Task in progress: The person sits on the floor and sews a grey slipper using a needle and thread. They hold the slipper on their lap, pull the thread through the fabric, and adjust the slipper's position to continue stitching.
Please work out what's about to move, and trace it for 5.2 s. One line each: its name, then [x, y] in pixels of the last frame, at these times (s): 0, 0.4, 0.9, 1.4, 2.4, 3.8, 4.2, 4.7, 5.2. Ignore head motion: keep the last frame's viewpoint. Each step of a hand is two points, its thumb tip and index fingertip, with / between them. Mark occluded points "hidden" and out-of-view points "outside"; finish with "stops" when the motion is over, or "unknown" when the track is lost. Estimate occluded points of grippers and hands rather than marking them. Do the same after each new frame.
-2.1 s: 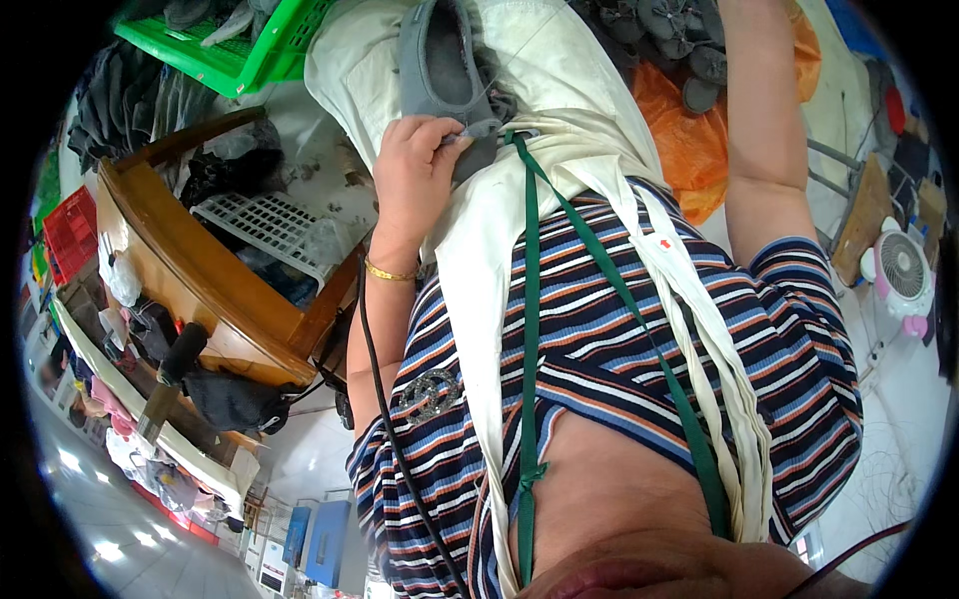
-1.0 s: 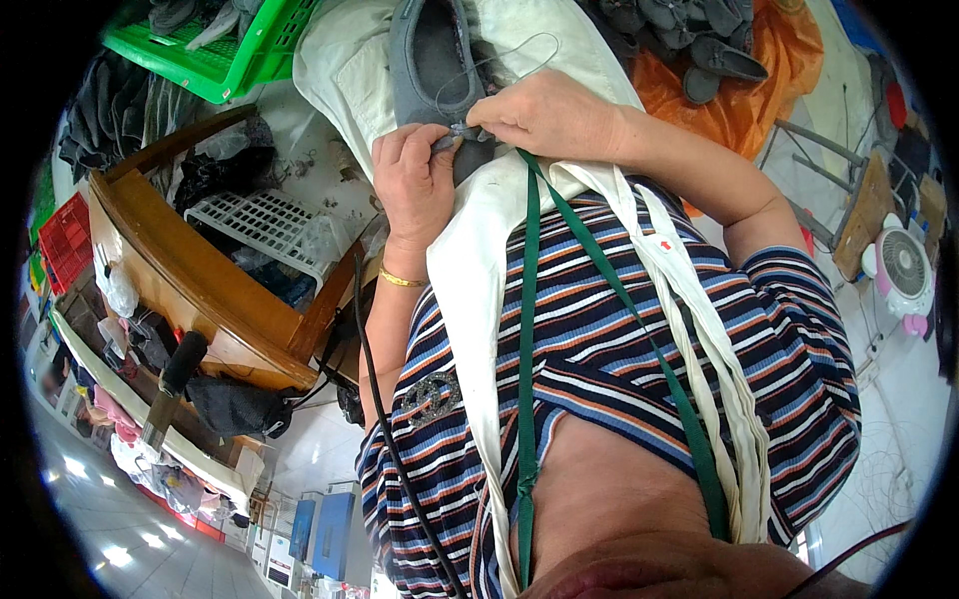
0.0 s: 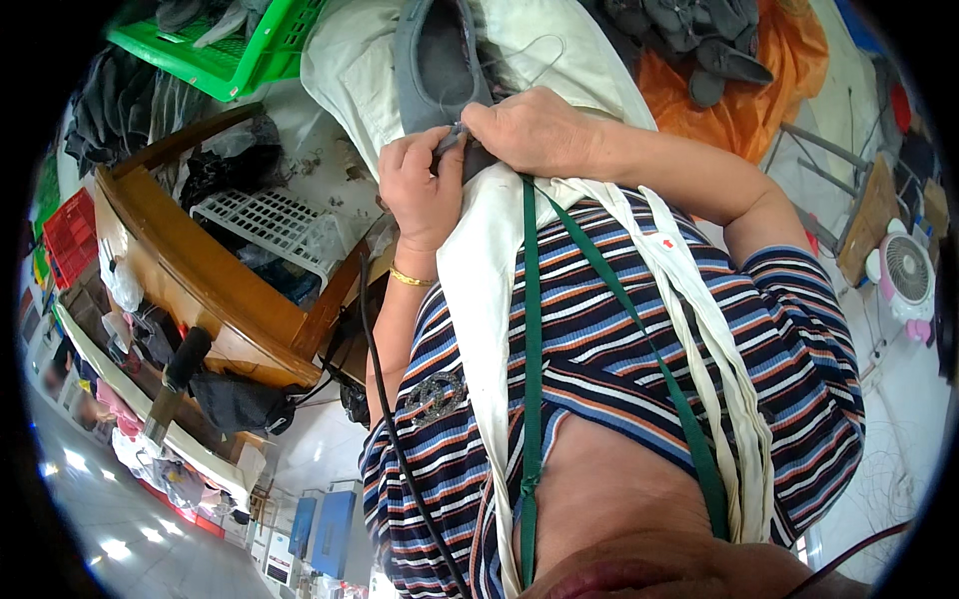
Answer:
grey slipper with bow: [444, 75] [445, 74] [445, 60] [441, 56] [449, 76] [445, 91] [450, 87] [344, 112] [405, 105]
needle with grey thread: [460, 123] [459, 124] [455, 117] hidden hidden [435, 17] [443, 7] outside outside
left hand: [456, 147]/[447, 133] [461, 159]/[456, 141] [469, 151]/[468, 134] [458, 148]/[457, 134] [457, 141]/[457, 127] [463, 145]/[455, 134] [472, 164]/[439, 159] [240, 126]/[241, 114] [333, 82]/[325, 95]
right hand: [483, 135]/[484, 125] [463, 125]/[472, 115] [461, 119]/[472, 113] [434, 101]/[449, 96] unknown

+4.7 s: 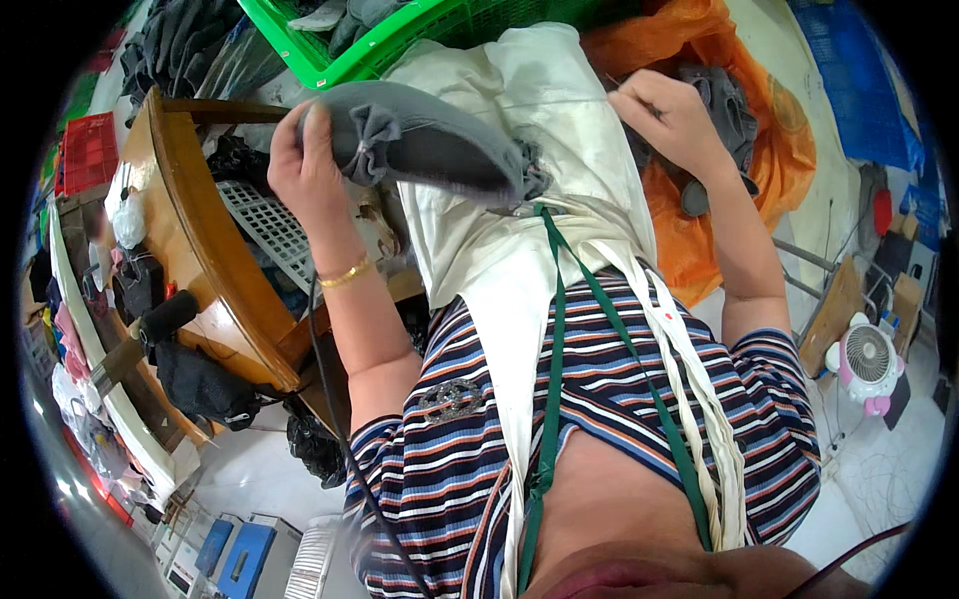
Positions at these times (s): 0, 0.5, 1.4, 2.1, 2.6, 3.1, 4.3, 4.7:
grey slipper with bow: [417, 142] [464, 156] [459, 176] [457, 183] [460, 188] [466, 190] [471, 188] [465, 178]
needle with grey thread: [611, 84] [529, 75] [446, 146] [448, 162] [451, 165] [463, 162] [464, 165] [499, 124]
left hand: [327, 113]/[328, 104] [413, 112]/[399, 122] [438, 161]/[428, 154] [446, 179]/[435, 176] [449, 184]/[440, 178] [459, 186]/[449, 182] [462, 183]/[453, 178] [439, 148]/[445, 162]
right hand: [615, 101]/[623, 99] [529, 88]/[537, 84] [461, 155]/[451, 139] [461, 170]/[448, 154] [463, 171]/[455, 157] [470, 170]/[470, 159] [474, 175]/[472, 162] [493, 129]/[510, 123]

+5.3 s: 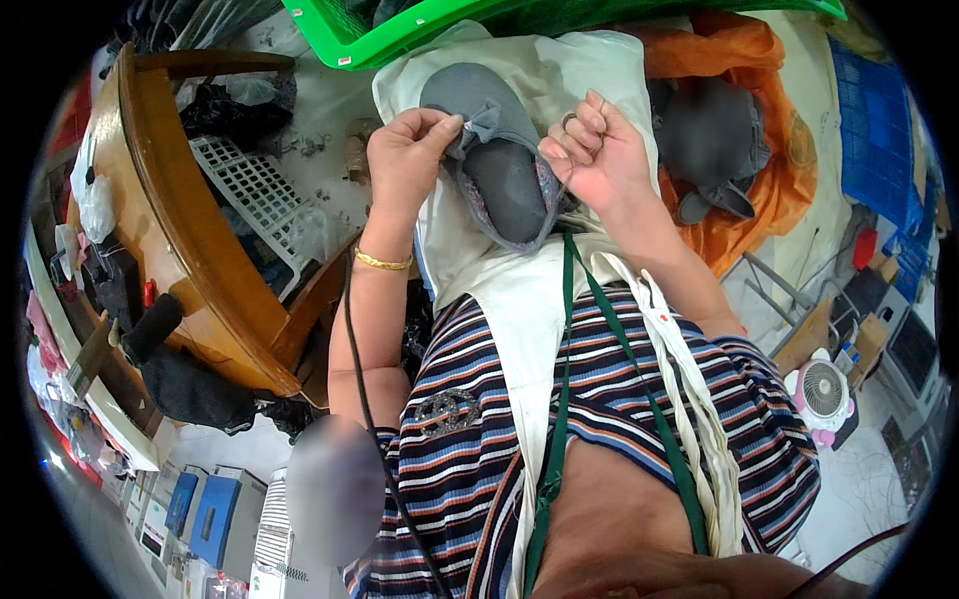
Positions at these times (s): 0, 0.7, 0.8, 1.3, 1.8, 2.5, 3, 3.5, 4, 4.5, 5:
needle with grey thread: [595, 99] [561, 96] [555, 92] [509, 156] [541, 159] [571, 126] [701, 134] [673, 185] [482, 125] [480, 122] [473, 116]
left hand: [454, 116]/[451, 122] [465, 149]/[465, 138] [454, 126]/[449, 116] [496, 116]/[458, 99] [457, 102]/[440, 104] [443, 113]/[440, 116] [442, 102]/[438, 111] [443, 122]/[437, 118] [450, 120]/[446, 114] [452, 122]/[449, 114] [451, 117]/[455, 112]
right hand: [591, 86]/[602, 127] [557, 90]/[568, 126] [557, 91]/[565, 127] [535, 166]/[528, 184] [552, 174]/[543, 153] [581, 133]/[580, 122] [713, 135]/[705, 134] [681, 190]/[673, 184] [492, 133]/[490, 125] stops

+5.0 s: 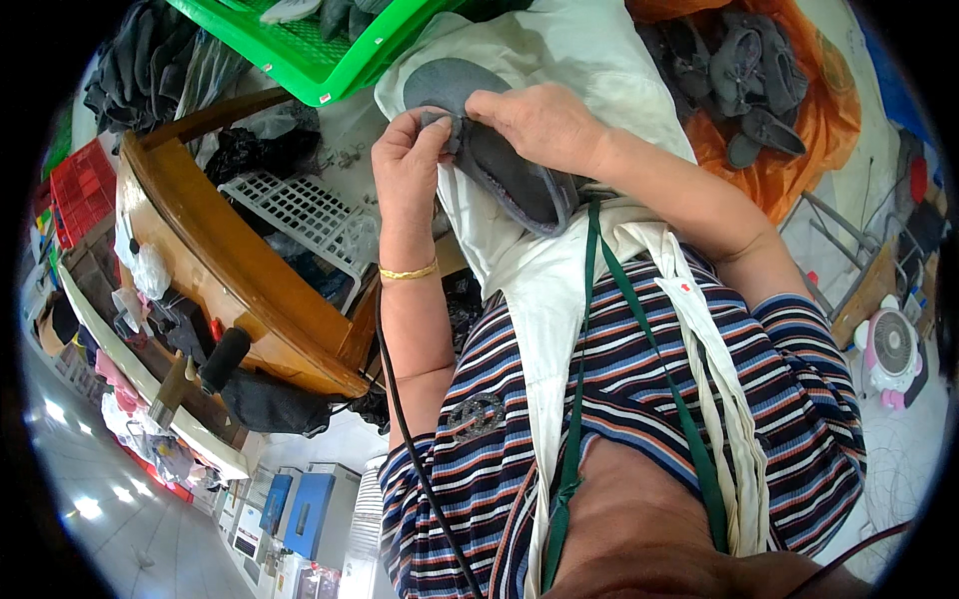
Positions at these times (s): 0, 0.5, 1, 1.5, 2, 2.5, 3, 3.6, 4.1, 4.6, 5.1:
grey slipper with bow: [489, 148] [492, 149] [492, 150] [496, 149] [494, 152] [501, 154] [497, 140] [500, 140] [496, 150] [487, 125] [530, 166]
needle with grey thread: [465, 112] [465, 109] [464, 114] [475, 116] [467, 117] [447, 109] [473, 81] [500, 54] [431, 37] [536, 34] [591, 86]
left hand: [443, 120]/[446, 114] [442, 115]/[450, 108] [441, 115]/[449, 108] [443, 116]/[450, 107] [440, 118]/[450, 109] [454, 113]/[455, 107] [452, 109]/[452, 108] [462, 121]/[457, 97] [457, 119]/[433, 96] [457, 80]/[472, 52] [515, 117]/[528, 84]
right hand: [489, 120]/[481, 113] [488, 116]/[481, 111] [475, 116]/[479, 106] [495, 119]/[479, 110] [485, 117]/[476, 109] [460, 96]/[469, 93] outside [524, 73]/[518, 68] [453, 17]/[450, 52] [545, 45]/[551, 83] [602, 86]/[595, 82]

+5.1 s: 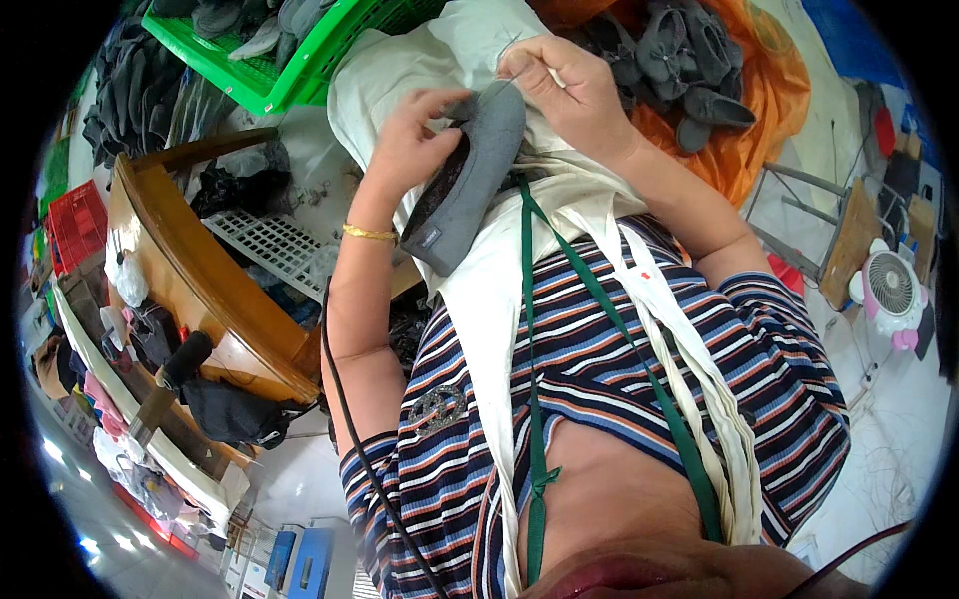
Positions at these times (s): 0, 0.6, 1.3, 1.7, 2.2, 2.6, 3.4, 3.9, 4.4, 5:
grey slipper with bow: [470, 174] [471, 172] [470, 188] [472, 175] [491, 168] [478, 170] [481, 171] [480, 174] [477, 185] [485, 169]
needle with grey thread: [501, 78] [567, 88] [455, 129] [631, 35] [657, 65] [667, 64] [536, 105] [484, 121] [466, 122] [658, 21]
left hand: [452, 128]/[463, 97] [470, 135]/[462, 145] [463, 134]/[463, 141] [445, 139]/[448, 147] [481, 128]/[455, 145] [472, 121]/[447, 133] [470, 111]/[466, 123] [468, 129]/[469, 136] [466, 125]/[471, 128] [472, 129]/[467, 126]
right hand: [508, 74]/[506, 75] [570, 76]/[562, 66] [473, 120]/[470, 116] [657, 24]/[666, 37] [690, 52]/[692, 59] [698, 50]/[698, 62] [543, 115]/[545, 105] [506, 118]/[505, 116] [480, 122]/[476, 117] outside/[702, 8]

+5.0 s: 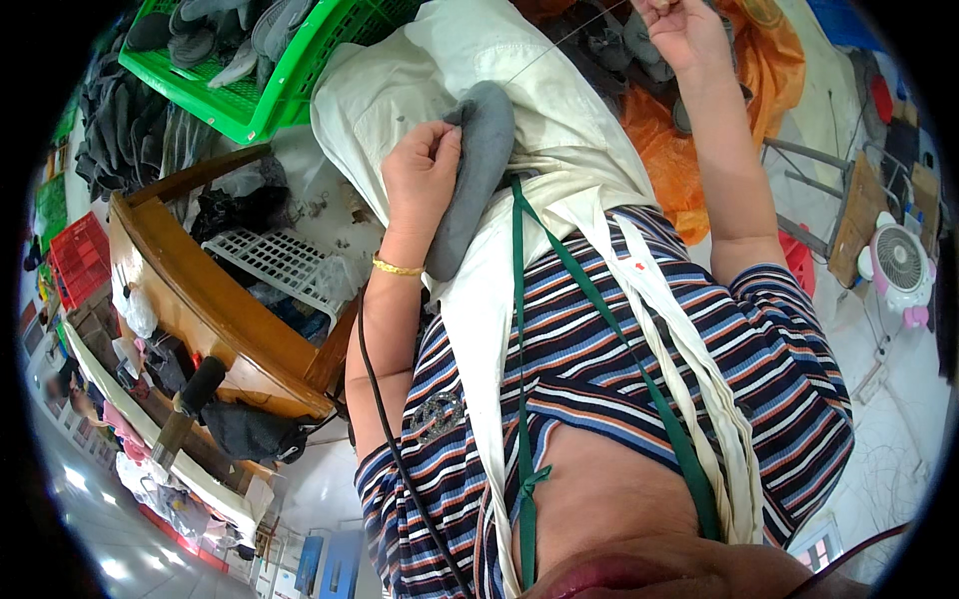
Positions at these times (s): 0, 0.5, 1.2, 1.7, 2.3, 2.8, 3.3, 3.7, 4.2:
grey slipper with bow: [472, 174] [464, 168] [456, 171] [442, 167] [454, 167] [462, 180] [459, 175] [457, 166] [458, 128]
needle with grey thread: [635, 4] [593, 5] [511, 17] [483, 89] [466, 95] [463, 88] [509, 71] [517, 78] [623, 37]
small black thread snips: hidden [498, 171] [498, 171] [498, 171] [478, 107] [460, 116] [513, 164] [502, 171] [488, 180]
left hand: [454, 134]/[449, 132] [455, 122]/[450, 118] [448, 117]/[439, 117] [422, 111]/[423, 113] [430, 111]/[433, 112] [442, 119]/[446, 121] [430, 113]/[434, 114] [450, 141]/[443, 158] [455, 148]/[446, 146]
right hand: outside outside [526, 33]/[522, 31] [490, 134]/[506, 113] [481, 127]/[479, 103] [474, 121]/[481, 108] [486, 166]/[486, 138] [518, 126]/[519, 121] [621, 39]/[610, 25]

